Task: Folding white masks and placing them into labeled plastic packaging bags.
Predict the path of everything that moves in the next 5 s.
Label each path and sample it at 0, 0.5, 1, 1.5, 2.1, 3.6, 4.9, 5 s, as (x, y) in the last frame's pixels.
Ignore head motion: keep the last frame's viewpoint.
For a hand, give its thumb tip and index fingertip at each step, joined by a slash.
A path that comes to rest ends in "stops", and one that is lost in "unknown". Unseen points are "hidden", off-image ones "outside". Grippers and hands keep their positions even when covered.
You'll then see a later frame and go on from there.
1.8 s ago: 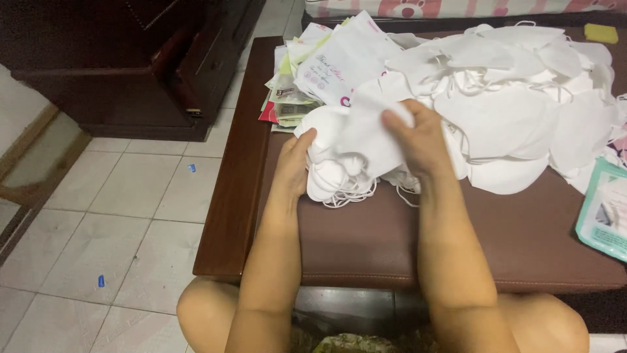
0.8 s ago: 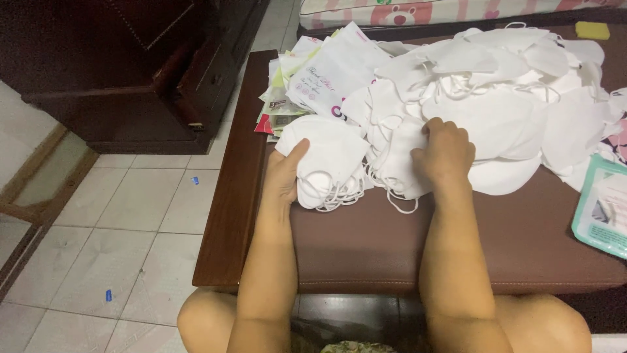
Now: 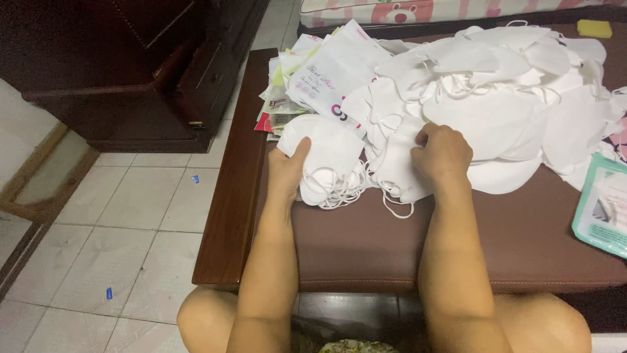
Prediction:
stack of white masks: (323, 157) (322, 152) (312, 146) (321, 159) (293, 137) (273, 133) stops
white folded mask: (404, 163) (402, 162) (351, 160) (327, 162) (297, 132) hidden hidden hidden
white folded mask: hidden hidden hidden hidden (342, 166) (373, 112) (279, 133) (277, 133)
white folded mask: hidden hidden hidden hidden hidden (330, 173) (334, 166) (344, 153)
left hand: (310, 139)/(302, 138) (311, 137)/(302, 130) (316, 140)/(310, 136) (319, 145)/(314, 142) (274, 127)/(268, 120) (262, 136)/(260, 126) (256, 127)/(256, 130) (253, 126)/(253, 128)
right hand: (423, 153)/(422, 143) (425, 141)/(420, 132) (380, 126)/(376, 119) (339, 133)/(337, 125) (353, 148)/(365, 129) (393, 114)/(402, 96) (353, 152)/(357, 144) (368, 137)/(369, 129)

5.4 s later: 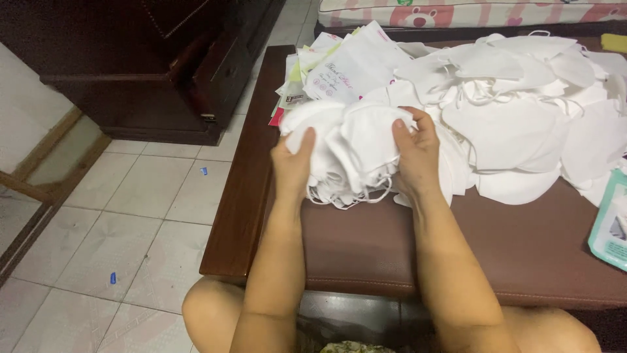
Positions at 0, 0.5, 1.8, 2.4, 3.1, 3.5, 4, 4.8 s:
stack of white masks: (315, 142) (335, 151) (342, 154) (293, 130) (328, 147) (338, 161) (305, 138) (310, 144)
white folded mask: (372, 137) (362, 139) (352, 139) (295, 121) hidden hidden hidden hidden
white folded mask: hidden hidden hidden (345, 171) (398, 116) (344, 148) (305, 128) (308, 134)
white folded mask: hidden hidden hidden hidden hidden hidden (352, 167) (378, 131)
left hand: (317, 129)/(311, 129) (317, 127)/(327, 142) (330, 131)/(331, 137) (264, 124)/(279, 124) (312, 142)/(318, 125) (324, 139)/(325, 136) (283, 131)/(278, 129) (289, 130)/(286, 128)
right hand: (401, 120)/(405, 110) (406, 118)/(408, 116) (390, 129)/(391, 123) (354, 169)/(369, 142) (432, 114)/(432, 114) (370, 139)/(371, 136) (355, 166)/(371, 145) (404, 129)/(408, 134)

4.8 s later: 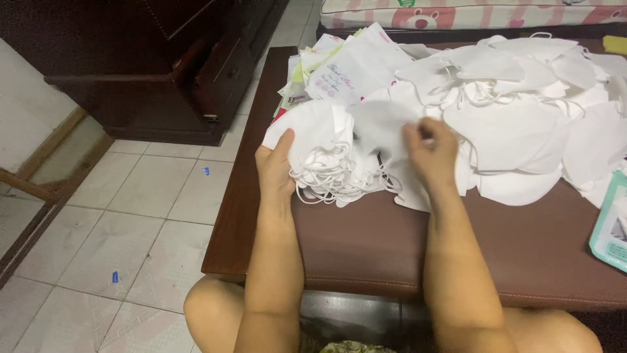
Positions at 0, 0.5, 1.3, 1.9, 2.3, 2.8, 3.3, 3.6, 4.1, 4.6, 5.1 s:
stack of white masks: (313, 142) (332, 155) (329, 153) (329, 158) (336, 160) (319, 143) (315, 142) (317, 146) (337, 156) (338, 153) (337, 160)
white folded mask: (312, 132) (330, 145) hidden hidden hidden hidden hidden hidden hidden hidden hidden
white folded mask: (382, 129) (392, 127) (329, 143) (329, 145) hidden hidden hidden hidden hidden hidden hidden
white folded mask: hidden hidden hidden (390, 129) (349, 140) (319, 132) (315, 132) (317, 135) hidden hidden hidden
white folded mask: hidden hidden hidden hidden hidden hidden (375, 150) (414, 106) (335, 171) (336, 218) (352, 145)
left hand: (293, 128)/(290, 126) (315, 136)/(311, 135) (315, 135)/(309, 136) (316, 139)/(310, 140) (316, 128)/(322, 140) (298, 131)/(297, 131) (296, 132)/(294, 130) (299, 133)/(294, 133) (306, 130)/(314, 138) (318, 138)/(315, 142) (317, 135)/(318, 140)
right hand: (409, 128)/(413, 133) (424, 119)/(421, 126) (374, 156)/(384, 140) (414, 129)/(418, 125) (382, 137)/(386, 137) (366, 163)/(378, 144) (388, 148)/(398, 128) (443, 116)/(443, 101) (376, 141)/(387, 126) (332, 221)/(328, 175) (384, 137)/(388, 136)

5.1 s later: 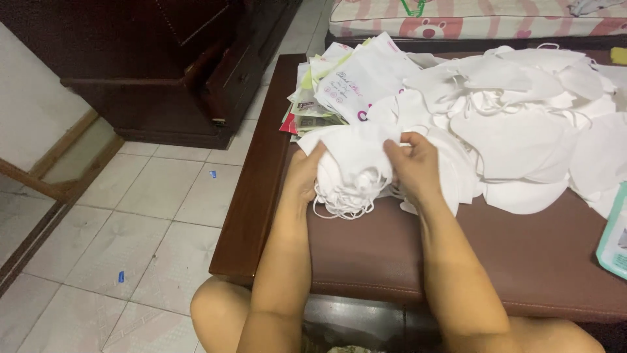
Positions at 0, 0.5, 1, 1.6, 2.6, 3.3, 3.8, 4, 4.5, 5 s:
stack of white masks: (343, 167) (340, 165) (331, 162) (339, 167) (299, 131) (302, 136) (332, 161) (341, 168) (317, 141) (321, 151)
white folded mask: (359, 152) (341, 156) (331, 152) (339, 155) hidden hidden hidden hidden hidden hidden
white folded mask: hidden hidden (371, 172) (415, 117) (298, 124) (300, 129) hidden hidden hidden hidden
white folded mask: hidden hidden hidden hidden (346, 170) (360, 156) (348, 152) (344, 158) (318, 134) (321, 143)
white folded mask: hidden hidden hidden hidden hidden hidden hidden hidden (348, 176) (362, 168)
left hand: (324, 141)/(325, 147) (326, 147)/(320, 143) (313, 145)/(309, 141) (327, 146)/(319, 144) (275, 132)/(281, 130) (282, 132)/(286, 132) (313, 139)/(314, 140) (309, 136)/(324, 139) (296, 139)/(288, 125) (305, 145)/(304, 135)
right hand: (390, 145)/(393, 144) (385, 166)/(388, 153) (381, 164)/(384, 146) (433, 129)/(436, 126) (362, 163)/(374, 150) (391, 145)/(396, 142) (382, 146)/(390, 131) (372, 154)/(381, 133) (361, 167)/(379, 152) (387, 157)/(385, 150)

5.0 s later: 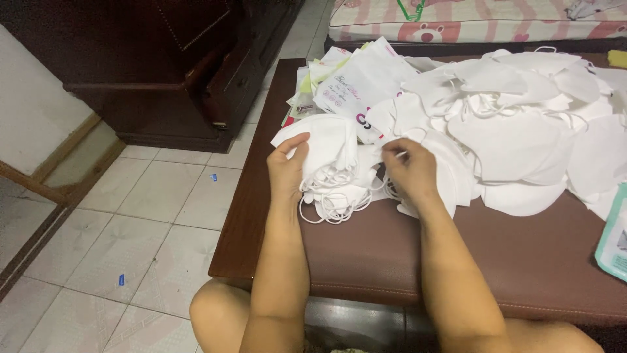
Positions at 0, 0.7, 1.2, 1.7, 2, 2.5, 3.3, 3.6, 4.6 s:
stack of white masks: (321, 151) (327, 157) (333, 157) (324, 143) (306, 135) (306, 137) (311, 143) (337, 165) (311, 145)
white folded mask: (362, 169) (349, 155) (351, 157) (326, 138) (306, 134) (306, 137) hidden hidden hidden
white folded mask: hidden hidden hidden (354, 181) (346, 176) (345, 178) (379, 133) (343, 159) (313, 139)
white folded mask: hidden hidden hidden hidden hidden hidden (342, 189) (350, 176) (387, 119)
left hand: (306, 145)/(304, 135) (326, 142)/(322, 140) (328, 142)/(327, 137) (305, 139)/(303, 130) (272, 128)/(283, 127) (275, 131)/(282, 128) (289, 129)/(296, 133) (328, 143)/(329, 147) (297, 143)/(297, 126)
right hand: (387, 157)/(385, 150) (376, 146)/(381, 143) (371, 148)/(371, 150) (387, 141)/(386, 143) (363, 174)/(378, 165) (359, 174)/(374, 164) (414, 132)/(416, 133) (379, 146)/(381, 145) (415, 132)/(422, 128)

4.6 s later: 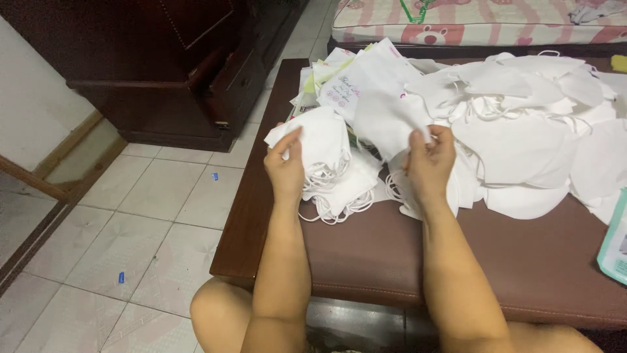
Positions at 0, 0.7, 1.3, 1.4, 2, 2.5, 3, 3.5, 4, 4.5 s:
stack of white masks: (313, 145) (309, 142) (293, 136) (293, 136) (330, 159) (315, 144) (313, 143) (312, 144) (296, 140) (328, 159)
white folded mask: (390, 120) (310, 135) (293, 131) (293, 131) hidden hidden hidden hidden hidden hidden
white folded mask: (351, 181) (347, 177) (372, 132) (399, 112) (340, 155) (318, 138) (315, 138) (314, 139) (296, 134) hidden
white folded mask: hidden hidden (348, 177) (348, 177) (351, 176) (353, 176) (351, 176) (353, 174) (376, 161) (344, 154)
left hand: (299, 143)/(299, 126) (287, 134)/(288, 134) (266, 131)/(268, 131) (267, 132)/(270, 132) (314, 142)/(310, 140) (291, 133)/(291, 134) (287, 134)/(287, 134) (286, 135)/(285, 134) (270, 134)/(270, 134) (303, 135)/(314, 139)
right hand: (418, 133)/(425, 129) (359, 170)/(372, 155) (400, 139)/(402, 137) (422, 130)/(423, 127) (379, 149)/(383, 148) (368, 171)/(387, 151) (369, 172)/(386, 155) (377, 169)/(387, 155) (410, 149)/(408, 144) (379, 150)/(381, 148)

